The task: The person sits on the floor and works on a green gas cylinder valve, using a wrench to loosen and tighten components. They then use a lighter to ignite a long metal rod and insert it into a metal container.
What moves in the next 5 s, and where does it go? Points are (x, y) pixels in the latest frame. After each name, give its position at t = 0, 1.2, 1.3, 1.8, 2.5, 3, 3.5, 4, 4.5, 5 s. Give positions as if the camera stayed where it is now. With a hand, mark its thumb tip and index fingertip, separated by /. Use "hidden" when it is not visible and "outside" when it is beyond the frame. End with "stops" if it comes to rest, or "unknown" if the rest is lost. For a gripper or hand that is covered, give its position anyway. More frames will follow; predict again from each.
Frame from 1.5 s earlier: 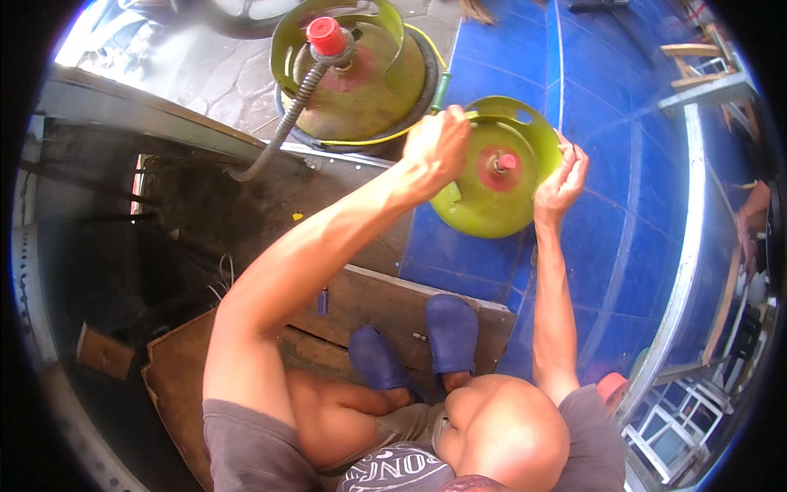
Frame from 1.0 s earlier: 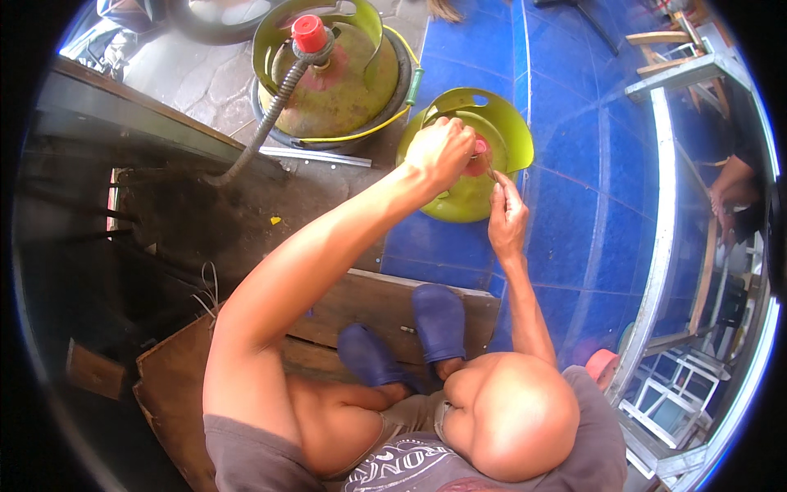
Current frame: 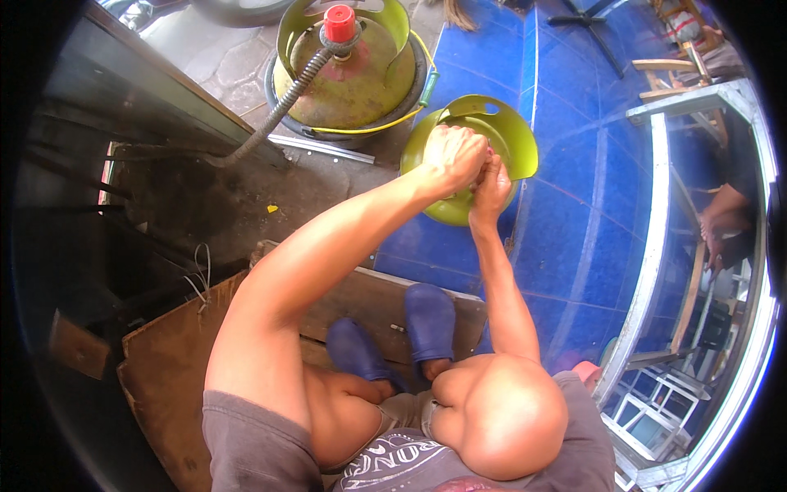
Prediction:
thin metal pick tool: hidden hidden hidden (495, 196) (486, 165) (483, 171) (495, 180) (486, 177) (481, 165) hidden
left hand: (487, 156)/(472, 158) (484, 141)/(477, 133) (484, 140)/(481, 130) (474, 136)/(466, 130) (451, 132)/(444, 120) (456, 133)/(448, 119) (481, 169)/(488, 163) (474, 130)/(477, 122) (471, 140)/(479, 117) (470, 163)/(481, 149)
right hand: (497, 154)/(481, 148) (497, 136)/(501, 140) (499, 141)/(502, 146) (501, 200)/(499, 200) (490, 167)/(489, 166) (488, 174)/(488, 173) (497, 186)/(492, 184) (496, 183)/(491, 182) (491, 164)/(480, 169) (487, 161)/(478, 167)

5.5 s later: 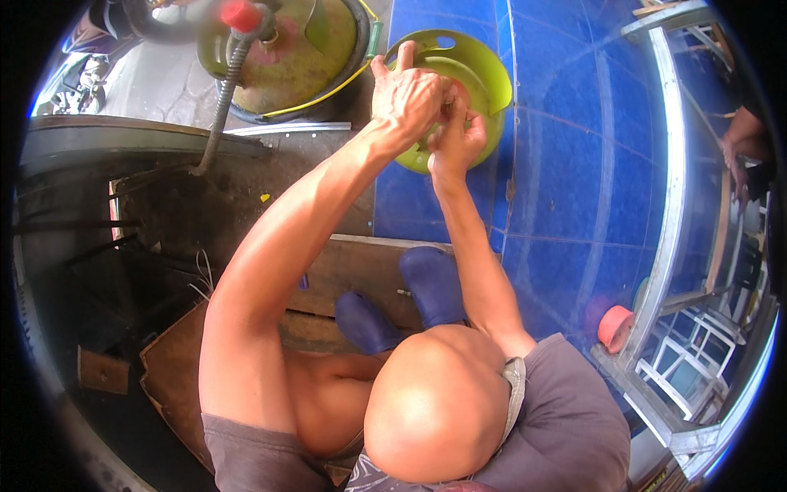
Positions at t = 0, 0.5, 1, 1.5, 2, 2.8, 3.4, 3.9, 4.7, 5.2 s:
left hand: (450, 94)/(446, 86) (448, 98)/(446, 89) (451, 96)/(451, 95) (452, 96)/(443, 96) (448, 99)/(446, 97) (452, 101)/(448, 102) (448, 108)/(445, 99) stops
right hand: (460, 97)/(455, 106) (462, 96)/(449, 91) (469, 92)/(455, 87) (469, 91)/(464, 92) (471, 88)/(460, 90) (464, 94)/(470, 96) (466, 81)/(474, 80) (450, 58)/(459, 66) (458, 70)/(463, 70) (456, 70)/(461, 70)

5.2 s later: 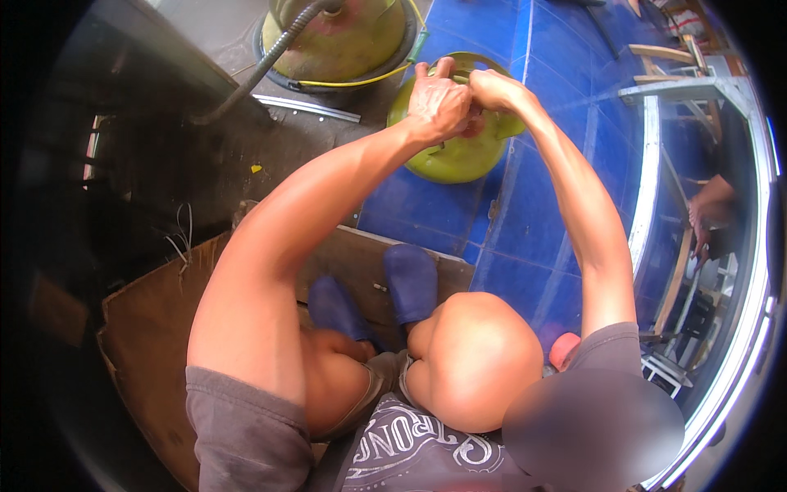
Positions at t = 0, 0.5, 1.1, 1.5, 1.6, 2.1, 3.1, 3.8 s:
thin metal pick tool: hidden hidden hidden hidden hidden (476, 84) (477, 126) (480, 128)
left hand: (470, 120)/(463, 111) (479, 115)/(462, 106) (481, 100)/(465, 99) (477, 102)/(464, 96) (479, 101)/(460, 93) (467, 105)/(455, 97) (468, 101)/(469, 93) (460, 93)/(471, 68)
right hand: (478, 93)/(479, 94) (474, 79)/(482, 101) (487, 85)/(484, 77) (479, 78)/(476, 75) (477, 77)/(474, 75) (487, 82)/(486, 77) (485, 136)/(484, 136) (493, 134)/(489, 127)

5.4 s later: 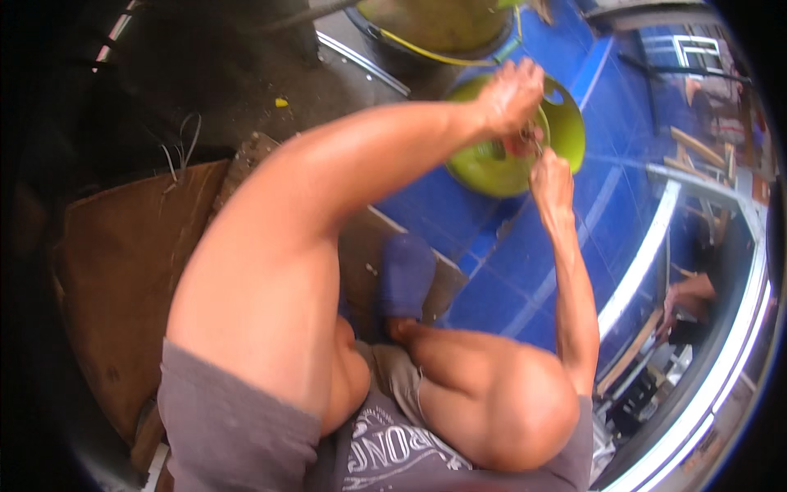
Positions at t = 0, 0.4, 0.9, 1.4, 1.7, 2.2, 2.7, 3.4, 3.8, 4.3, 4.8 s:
thin metal pick tool: (537, 146) (538, 144) (541, 150) (537, 143) (544, 151) (538, 140) (532, 123) (541, 158) (517, 160) (530, 142) (533, 141)
right hand: (541, 156)/(541, 155) (537, 144)/(543, 145) (543, 152)/(547, 154) (540, 148)/(544, 151) (542, 152)/(546, 154) (539, 142)/(542, 144) (534, 116)/(543, 126) (561, 142)/(558, 142) (517, 168)/(522, 169) (537, 150)/(537, 147) (537, 151)/(538, 150)

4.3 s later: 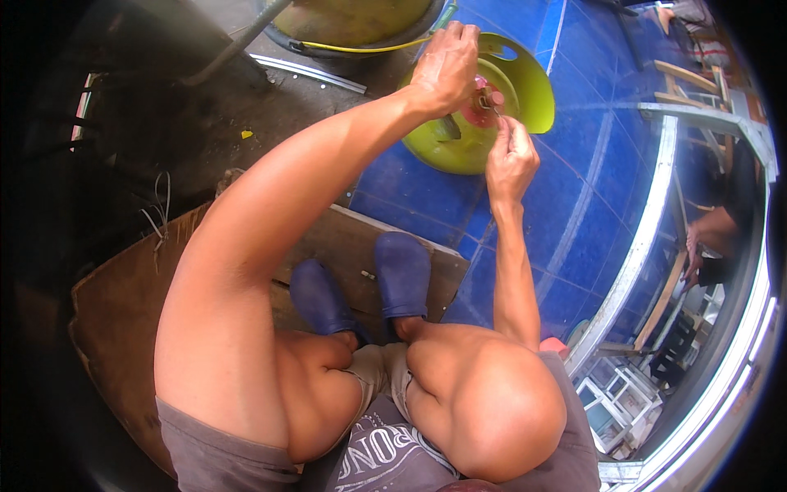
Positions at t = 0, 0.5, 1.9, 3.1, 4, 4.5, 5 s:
thin metal pick tool: (496, 113) (498, 112) (497, 112) (501, 120) (489, 97) (494, 96) (495, 130)
left hand: (469, 67)/(475, 33) (473, 72)/(476, 33) (481, 76)/(475, 36) (475, 74)/(476, 33) (482, 79)/(474, 39) (481, 73)/(486, 37) (483, 117)/(495, 101)
right hand: (504, 120)/(504, 117) (505, 122)/(506, 120) (504, 117)/(503, 116) (507, 126)/(503, 126) (495, 101)/(493, 105) (502, 98)/(502, 98) (507, 137)/(500, 140)

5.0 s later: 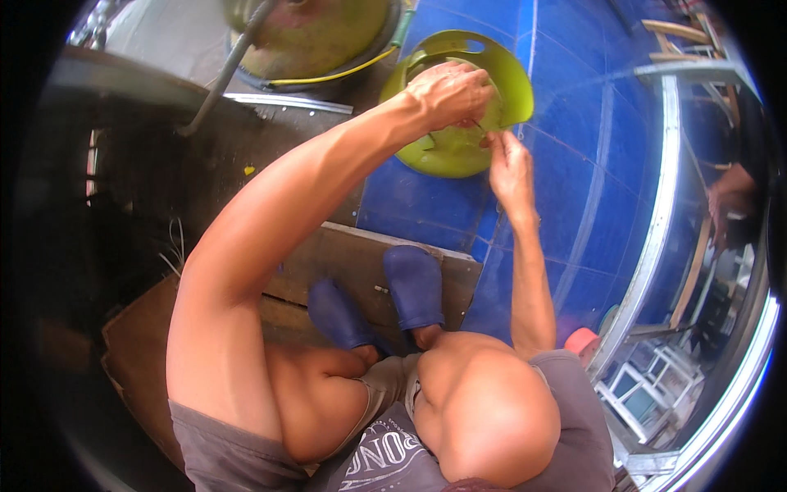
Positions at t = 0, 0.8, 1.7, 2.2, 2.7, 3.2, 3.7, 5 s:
thin metal pick tool: (481, 128) (459, 116) hidden hidden hidden (469, 151) (465, 131) (463, 116)
left hand: (464, 117)/(474, 98) (455, 98)/(458, 91) (448, 101)/(444, 95) (454, 104)/(440, 103) (467, 109)/(447, 106) (468, 100)/(467, 91) (454, 102)/(459, 95) (464, 92)/(459, 84)
right hand: (493, 133)/(488, 137) (466, 126)/(454, 124) (470, 96)/(454, 101) (469, 96)/(468, 103) (480, 79)/(481, 76) (481, 158)/(476, 161) (473, 138)/(465, 140) (472, 125)/(465, 124)

